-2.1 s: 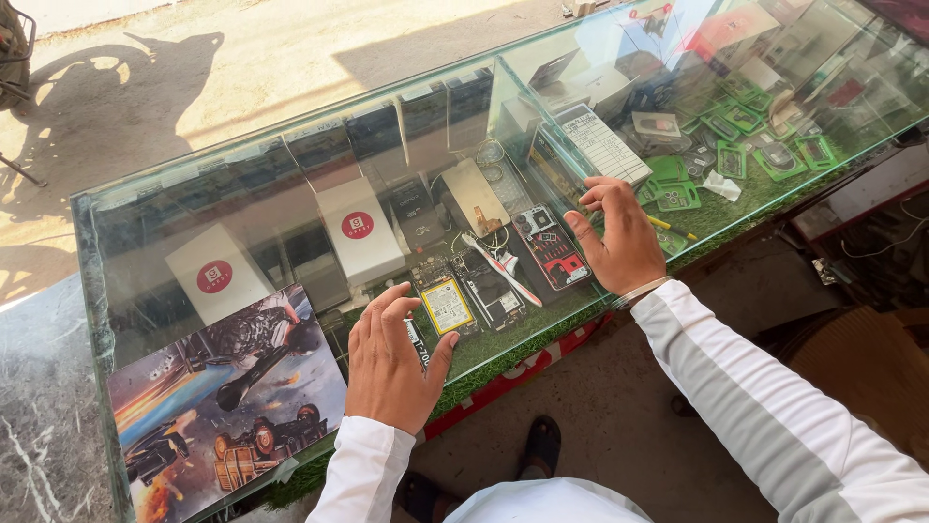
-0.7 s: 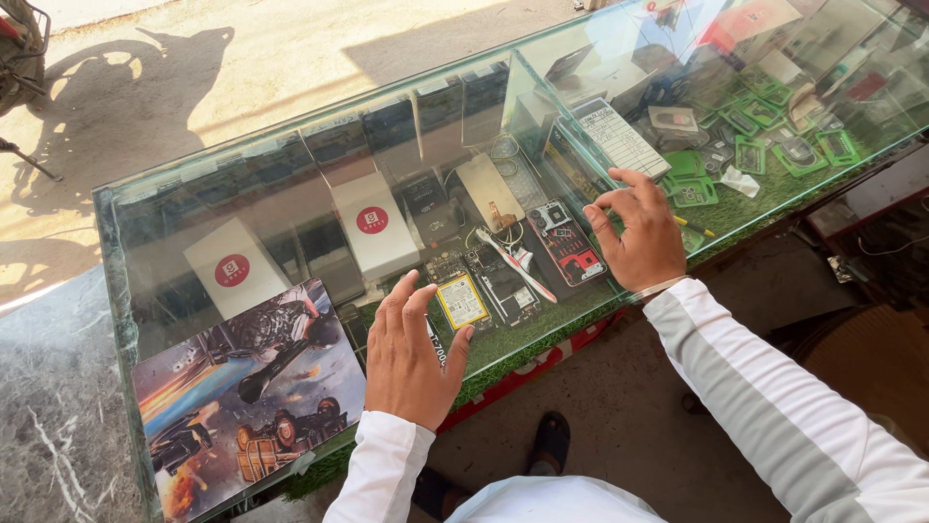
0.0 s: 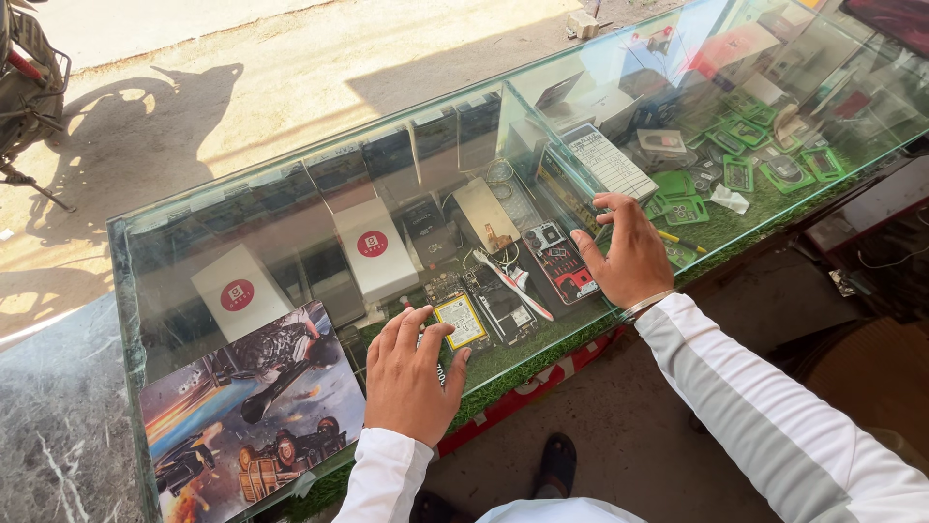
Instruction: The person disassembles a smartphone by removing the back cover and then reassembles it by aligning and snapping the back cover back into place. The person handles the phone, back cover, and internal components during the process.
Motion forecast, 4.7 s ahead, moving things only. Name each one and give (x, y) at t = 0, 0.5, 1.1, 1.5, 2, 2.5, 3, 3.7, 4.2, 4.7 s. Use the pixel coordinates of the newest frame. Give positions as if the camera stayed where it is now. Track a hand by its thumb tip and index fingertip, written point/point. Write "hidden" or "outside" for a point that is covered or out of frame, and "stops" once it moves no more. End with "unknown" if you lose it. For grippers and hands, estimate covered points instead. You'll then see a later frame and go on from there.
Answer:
left hand: (462, 353)/(446, 328) (461, 352)/(442, 325) (456, 349)/(438, 328) (451, 344)/(434, 325) (444, 340)/(428, 325) (444, 343)/(433, 328) (446, 348)/(441, 334) (470, 375)/(461, 350) (450, 370)/(443, 350) (405, 345)/(394, 341)
right hand: (577, 236)/(599, 203) (571, 239)/(584, 232) (574, 243)/(582, 221) (569, 250)/(576, 227) (567, 259)/(571, 233) (571, 257)/(573, 232) (578, 235)/(594, 204) (570, 286)/(576, 250) (557, 310)/(572, 262) (623, 332)/(614, 287)

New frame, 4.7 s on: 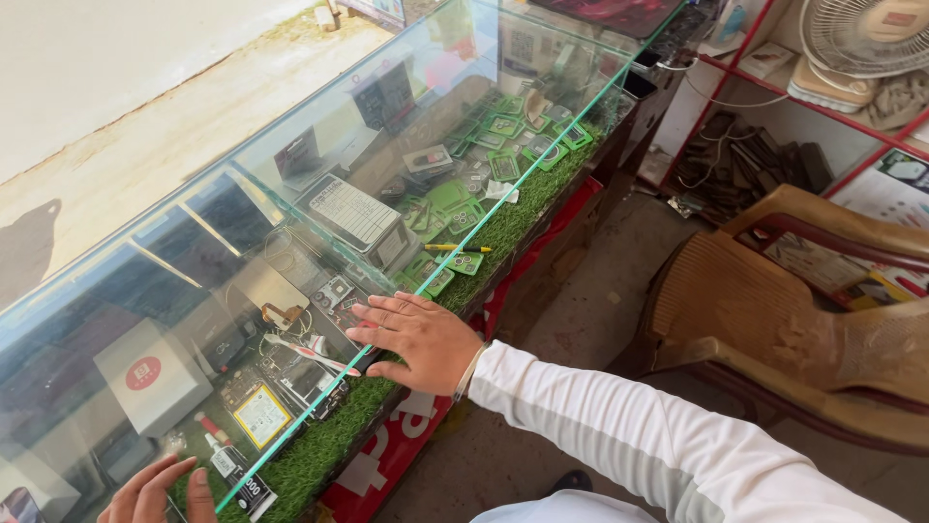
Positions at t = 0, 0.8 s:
left hand: (197, 467)/(185, 468) (369, 275)/(358, 258)
right hand: (372, 374)/(351, 333) (481, 264)/(473, 259)

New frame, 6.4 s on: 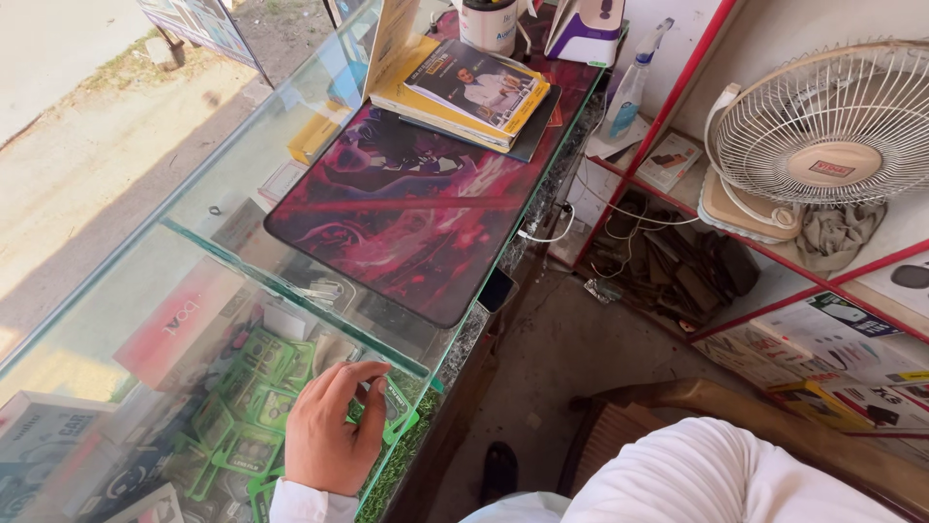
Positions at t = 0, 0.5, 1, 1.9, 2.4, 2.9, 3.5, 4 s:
black smartphone: (495, 291) (495, 291) (495, 291) (495, 291) (495, 291) (397, 306) (403, 293) (542, 338)
left hand: (380, 386)/(382, 369) (381, 385)/(382, 370) (379, 385)/(382, 371) (363, 378)/(366, 366) (364, 376)/(369, 365) (357, 384)/(365, 369) (357, 386)/(368, 372) (340, 392)/(340, 380)

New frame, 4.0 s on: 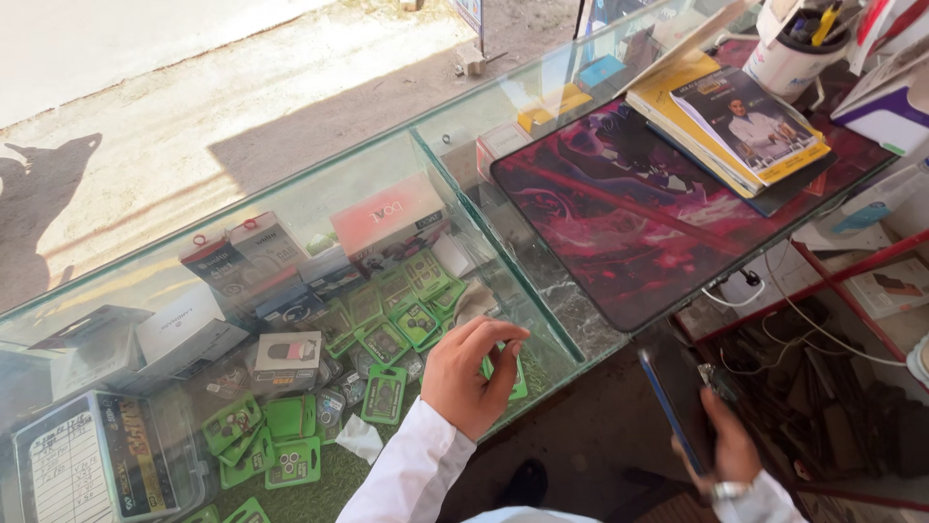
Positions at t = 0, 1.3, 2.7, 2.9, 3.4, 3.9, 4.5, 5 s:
black smartphone: (676, 400) outside outside outside outside outside outside outside
gold phone back cover with blue edge: (668, 402) outside hidden hidden hidden outside (1, 467) (14, 463)
left hand: (514, 346)/(520, 337) outside (25, 507)/outside (13, 518)/outside outside outside outside outside
right hand: (708, 389)/(683, 392) outside/(3, 488) (89, 356)/(121, 367) (53, 371)/(73, 374) (53, 370)/(78, 398) outside/(5, 403) outside/(15, 400) outside/(12, 397)

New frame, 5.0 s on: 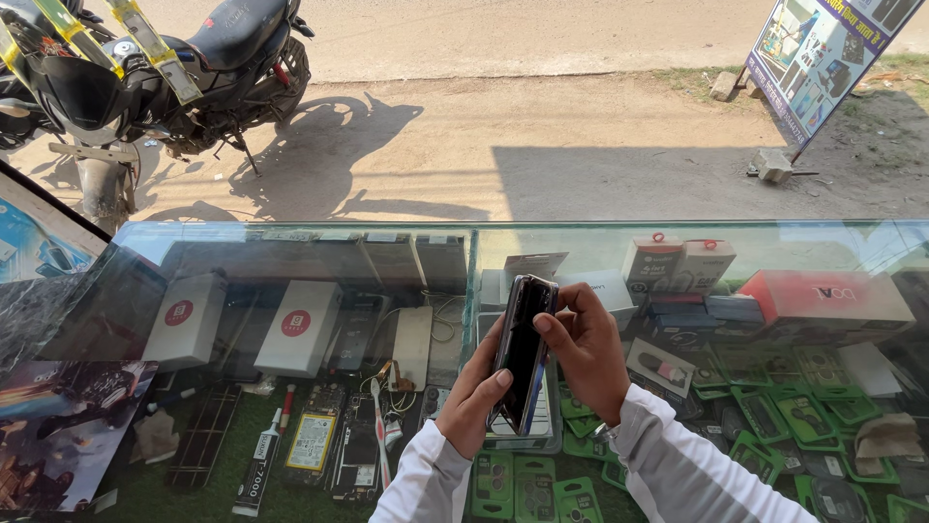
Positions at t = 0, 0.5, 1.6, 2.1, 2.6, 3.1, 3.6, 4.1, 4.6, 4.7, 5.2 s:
black smartphone: (520, 353) (513, 355) (460, 334) stops
gold phone back cover with blue edge: (539, 359) (532, 358) (475, 322) stops
left hand: (503, 374)/(504, 315) (502, 367)/(524, 321) (469, 348)/(465, 296) (459, 351)/(462, 285) (461, 356)/(471, 289) (464, 358)/(473, 289) (465, 360)/(472, 292) (468, 370)/(461, 284) stops
right hand: (541, 316)/(548, 307) (538, 315)/(546, 312) (512, 392)/(503, 324) (510, 397)/(511, 329) (514, 391)/(515, 324) (516, 392)/(517, 327) (518, 391)/(514, 326) (522, 399)/(509, 329) stops

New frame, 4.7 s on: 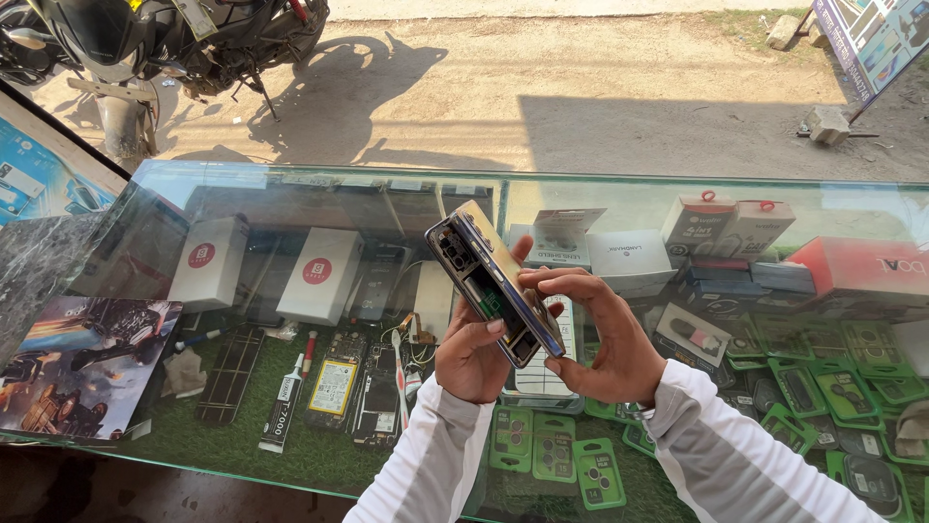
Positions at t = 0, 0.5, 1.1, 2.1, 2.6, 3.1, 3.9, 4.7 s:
black smartphone: (482, 292) (485, 292) (528, 285) (589, 339) (587, 337) (581, 334) (568, 345) (533, 325)
gold phone back cover with blue edge: (507, 278) (508, 277) hidden hidden hidden hidden (561, 317) (539, 284)
left hand: (502, 327)/(493, 236) (503, 324)/(499, 239) (546, 329)/(496, 244) (567, 383)/(578, 299) (567, 385)/(574, 297) (572, 378)/(566, 286) (551, 341)/(520, 312) (533, 330)/(507, 298)
right hand: (555, 362)/(544, 287) (556, 362)/(545, 287) (595, 284)/(569, 261) (615, 272)/(619, 307) (621, 261)/(598, 294) (621, 256)/(598, 293) (598, 317)/(592, 315) (587, 296)/(574, 287)

